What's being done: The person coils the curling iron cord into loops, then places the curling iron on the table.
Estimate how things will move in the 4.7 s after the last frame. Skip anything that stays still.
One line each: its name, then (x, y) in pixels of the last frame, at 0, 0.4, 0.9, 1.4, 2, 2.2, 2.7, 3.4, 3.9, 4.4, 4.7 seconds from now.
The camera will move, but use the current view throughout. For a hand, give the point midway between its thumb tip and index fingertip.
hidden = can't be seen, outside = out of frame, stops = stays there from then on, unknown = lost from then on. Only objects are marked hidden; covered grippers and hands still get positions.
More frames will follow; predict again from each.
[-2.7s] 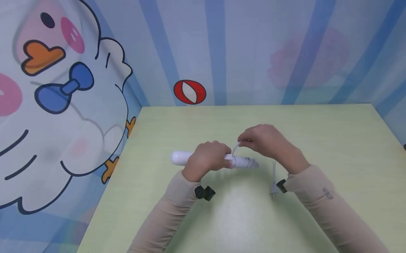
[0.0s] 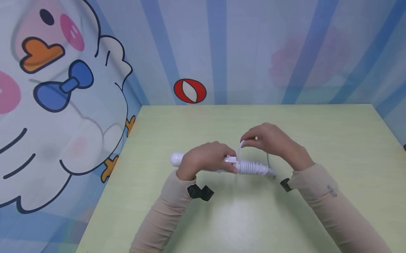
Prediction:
white curling iron with cord: (227, 164) (223, 156) (218, 140) (220, 133) (225, 146) (228, 153) (231, 171) (229, 167) (221, 150) (220, 142) (222, 143)
left hand: (232, 166) (229, 155) (223, 141) (223, 130) (229, 143) (229, 153) (232, 170) (234, 168) (229, 149) (225, 138) (226, 139)
right hand: (238, 143) (235, 143) (231, 142) (233, 141) (238, 142) (235, 145) (230, 148) (240, 138) (239, 141) (236, 148) (236, 152)

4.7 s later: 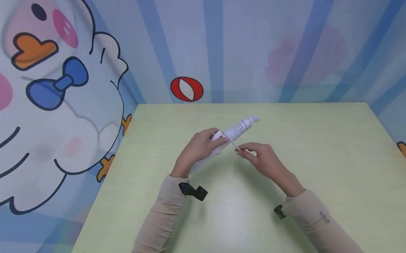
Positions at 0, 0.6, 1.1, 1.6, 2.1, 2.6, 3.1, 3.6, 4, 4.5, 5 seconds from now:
white curling iron with cord: (219, 141) (225, 153) (229, 168) (232, 172) (232, 170) stops
left hand: (223, 138) (228, 149) (233, 167) (236, 170) (237, 167) stops
right hand: (234, 150) (237, 153) (241, 164) (241, 166) (241, 162) (240, 158) stops

